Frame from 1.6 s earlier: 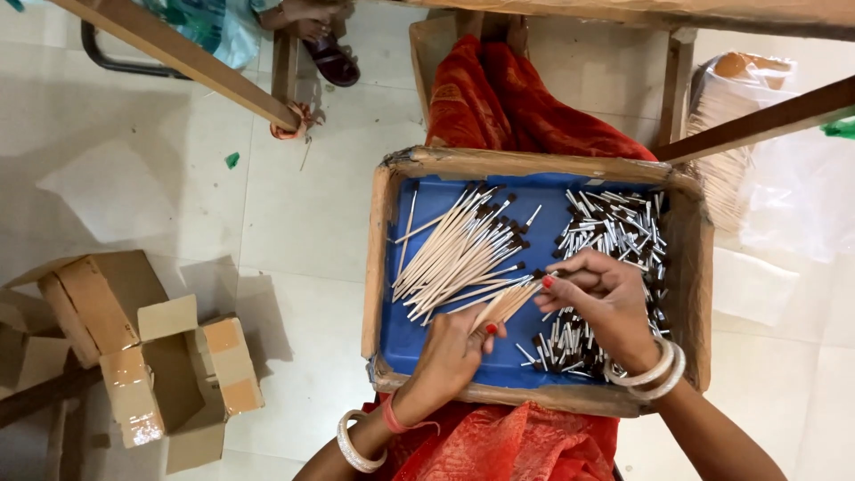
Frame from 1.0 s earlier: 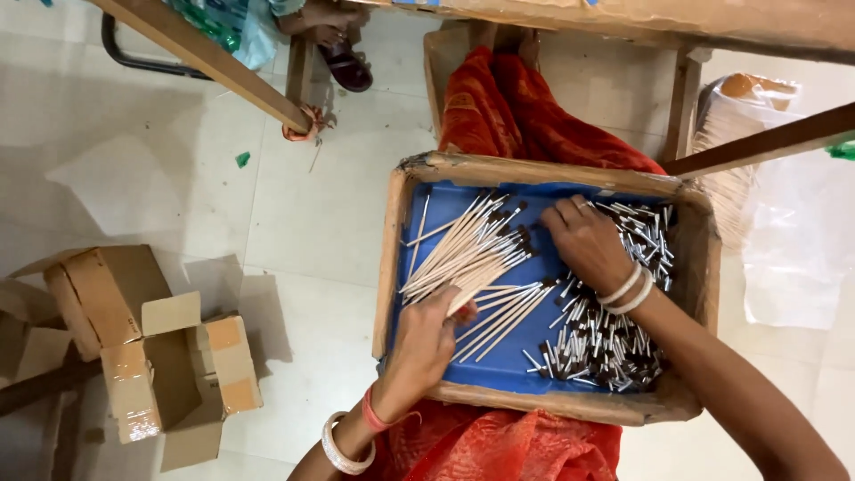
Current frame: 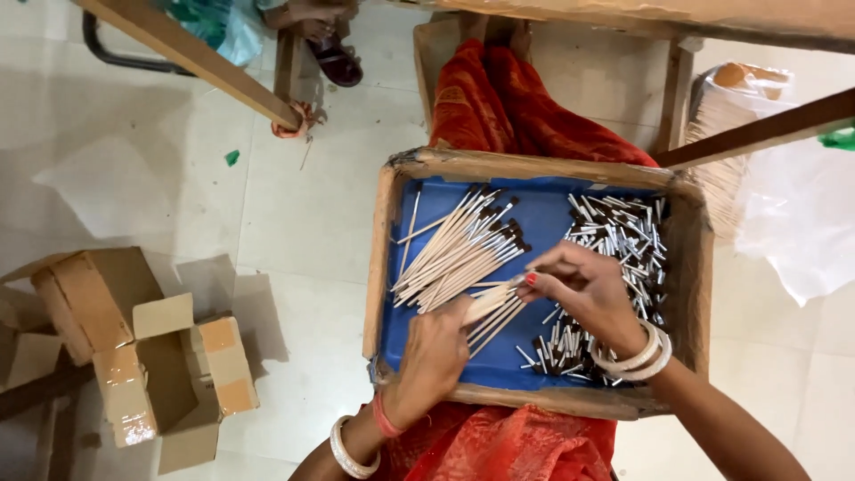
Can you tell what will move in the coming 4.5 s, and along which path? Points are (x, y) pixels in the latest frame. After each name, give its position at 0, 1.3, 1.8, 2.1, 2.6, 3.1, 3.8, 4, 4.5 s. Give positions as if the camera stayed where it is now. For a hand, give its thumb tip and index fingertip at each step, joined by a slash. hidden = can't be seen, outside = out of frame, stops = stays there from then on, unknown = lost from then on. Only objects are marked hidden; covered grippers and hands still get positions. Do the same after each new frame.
small bundle of wooden sticks: (481, 306) (498, 313) (485, 306) (449, 286) (503, 315) (505, 318) (475, 288) (498, 311) (500, 316)
brush head with metal ferrule: hidden (550, 273) (530, 277) hidden hidden hidden hidden hidden hidden
brush head with metal ferrule: hidden hidden hidden hidden (567, 279) (549, 291) (528, 323) (528, 323) hidden
left hand: (451, 324)/(468, 312) (497, 326)/(510, 343) (454, 320)/(483, 301) (444, 307)/(467, 271) (502, 332)/(513, 351) (500, 337)/(511, 354) (467, 312)/(488, 308) (492, 326)/(506, 342) (497, 334)/(505, 355)
right hand: (534, 278)/(529, 272) (563, 267)/(556, 258) (544, 279)/(535, 269) (577, 300)/(565, 292) (579, 276)/(567, 271) (557, 284)/(550, 276) (555, 303)/(554, 288) (565, 294)/(560, 283) (561, 284)/(553, 275)

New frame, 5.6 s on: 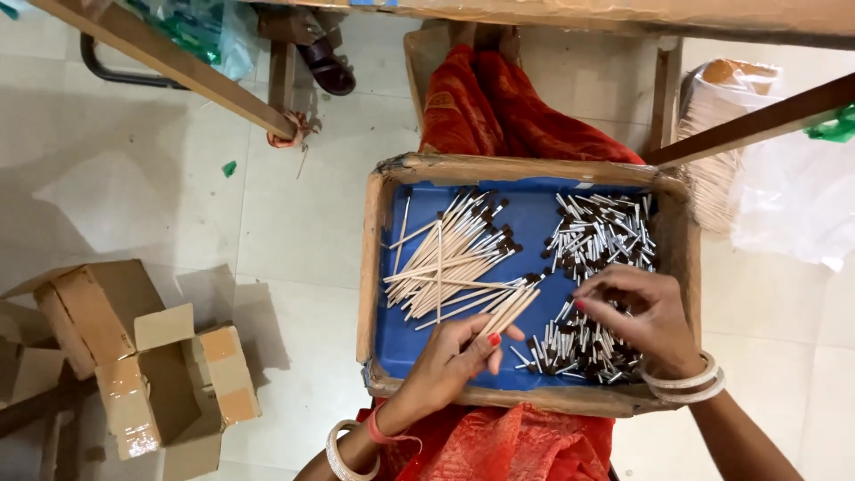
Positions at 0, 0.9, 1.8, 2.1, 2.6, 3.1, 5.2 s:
brush head with metal ferrule: (577, 299) (551, 287) hidden hidden hidden hidden hidden
left hand: (500, 331)/(520, 339) (490, 326)/(501, 327) (498, 334)/(514, 364) (505, 336)/(521, 368) (462, 321)/(471, 314) (493, 325)/(509, 342) unknown
right hand: (584, 305)/(579, 294) (551, 295)/(540, 286) (590, 291)/(580, 284) (579, 291)/(568, 286) (557, 311)/(552, 293) (576, 309)/(575, 296) outside

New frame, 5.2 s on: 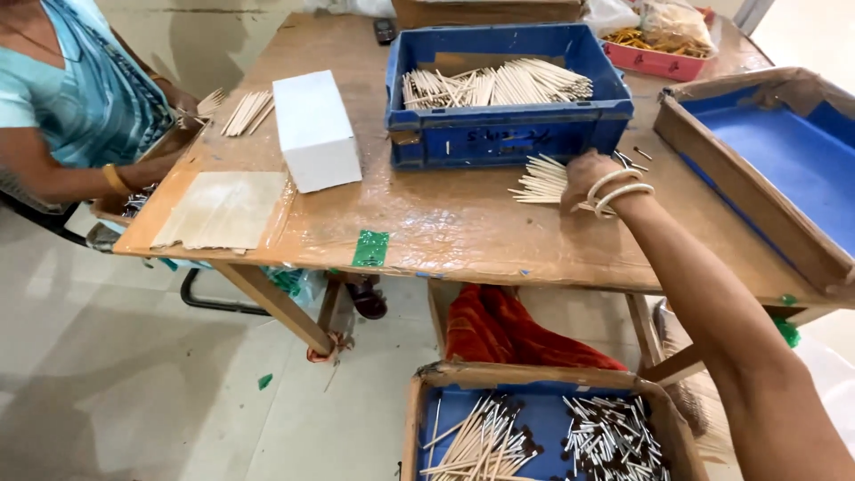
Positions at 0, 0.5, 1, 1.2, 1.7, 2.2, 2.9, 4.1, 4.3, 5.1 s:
large bundle of wooden sticks: (550, 182) (562, 170) (602, 172) (533, 200) (536, 197) (536, 203) (531, 192) (354, 87) (331, 108) (328, 115)
white cardboard box: (317, 130) (317, 130) (317, 130) (317, 130) (317, 130) (317, 130) (317, 130) (248, 122) stops
right hand: (570, 206)/(583, 183) (580, 189)/(576, 172) (569, 197)/(575, 191) (541, 220)/(544, 198) (530, 217)/(523, 152) (509, 194)/(499, 186) (507, 184)/(498, 176) (328, 52)/(330, 56) (313, 79)/(306, 80) (308, 86)/(302, 89)

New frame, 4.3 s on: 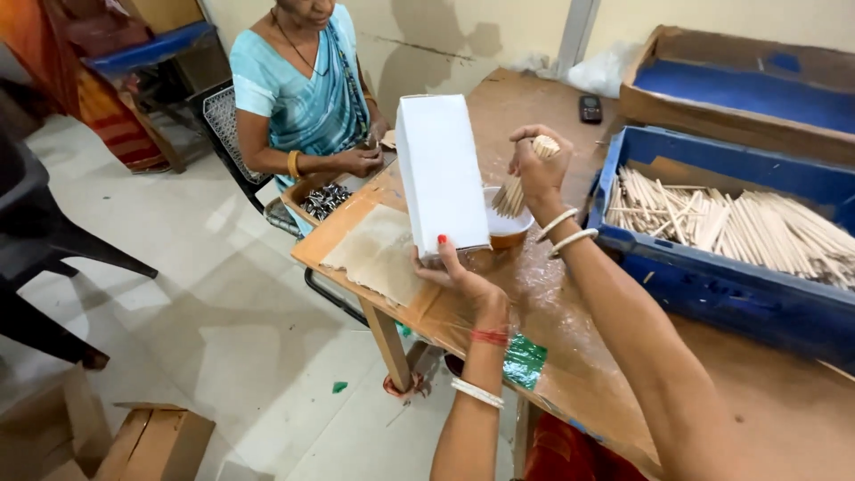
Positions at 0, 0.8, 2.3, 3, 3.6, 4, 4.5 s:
large bundle of wooden sticks: (525, 174) (516, 175) (379, 288) outside outside outside outside
white cardboard box: (442, 175) (442, 175) (467, 301) (467, 301) hidden hidden hidden
right hand: (520, 138)/(513, 138) (509, 140)/(503, 141) (308, 392)/(306, 399) outside outside outside outside

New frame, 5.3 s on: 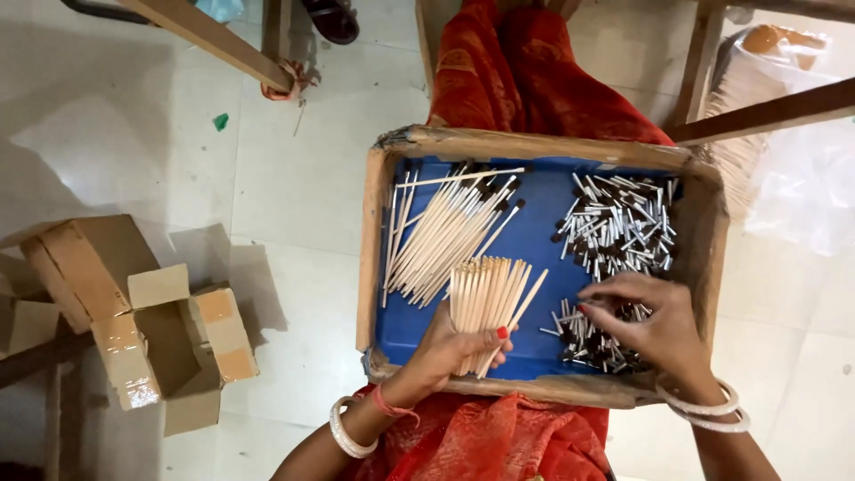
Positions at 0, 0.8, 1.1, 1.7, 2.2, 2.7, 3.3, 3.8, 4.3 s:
large bundle of wooden sticks: (484, 307) (489, 325) (481, 318) (469, 315) (474, 312) (443, 300) (461, 306) (459, 305) (465, 310)
brush head with metal ferrule: (590, 303) (578, 297) (554, 268) (515, 246) stops
brush head with metal ferrule: hidden hidden hidden (599, 288) (571, 300) (520, 252) stops
brush head with metal ferrule: hidden hidden hidden hidden hidden hidden hidden (554, 223) (572, 277)
left hand: (504, 332)/(506, 317) (509, 359)/(510, 327) (466, 324)/(479, 294) (496, 344)/(493, 313) (498, 349)/(497, 317) (458, 321)/(463, 296) (490, 325)/(490, 313) (489, 322)/(489, 316) (496, 331)/(497, 325)
right hand: (587, 312)/(583, 294) (583, 297)/(572, 292) (575, 284)/(573, 265) (608, 288)/(599, 277) (584, 295)/(575, 284) (585, 235)/(561, 224) (602, 269)/(580, 248) (567, 249)/(552, 233) (586, 272)/(578, 267)

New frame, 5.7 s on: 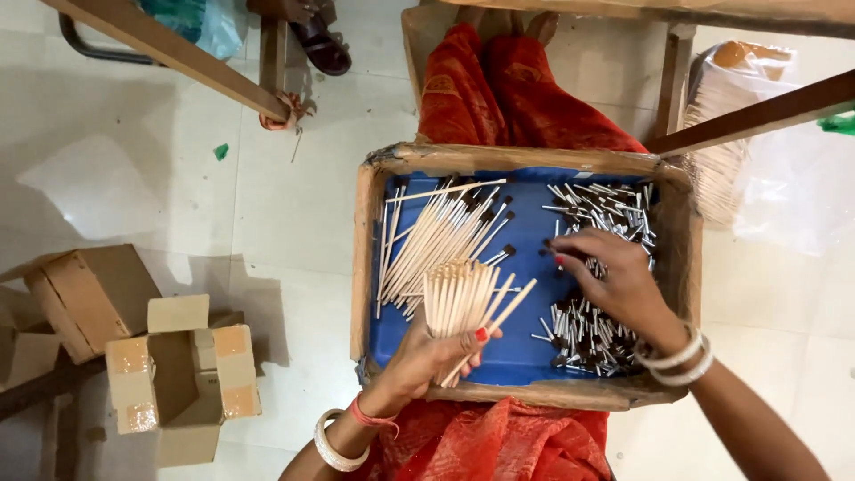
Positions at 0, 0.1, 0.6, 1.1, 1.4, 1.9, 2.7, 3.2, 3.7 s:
large bundle of wooden sticks: (458, 314) (462, 316) (463, 311) (435, 301) (449, 308) (458, 317) (453, 315) (458, 315) (441, 300)
brush head with metal ferrule: (552, 247) (568, 258) (549, 278) (519, 288) stops
brush head with metal ferrule: hidden hidden hidden hidden hidden (569, 282) (556, 279) (520, 267) hidden
left hand: (482, 330)/(489, 320) (486, 334)/(489, 321) (491, 342)/(490, 329) (448, 314)/(452, 288) (478, 327)/(484, 312) (489, 337)/(491, 323) (485, 335)/(487, 327) (456, 310)/(457, 289) (473, 317)/(461, 305)
right hand: (564, 263)/(556, 245) (568, 271)/(565, 255) (554, 281)/(554, 273) (583, 266)/(561, 253) (583, 273)/(559, 254) (586, 276)/(579, 268) (578, 266)/(579, 260) (544, 234)/(540, 221) (558, 218)/(562, 209)

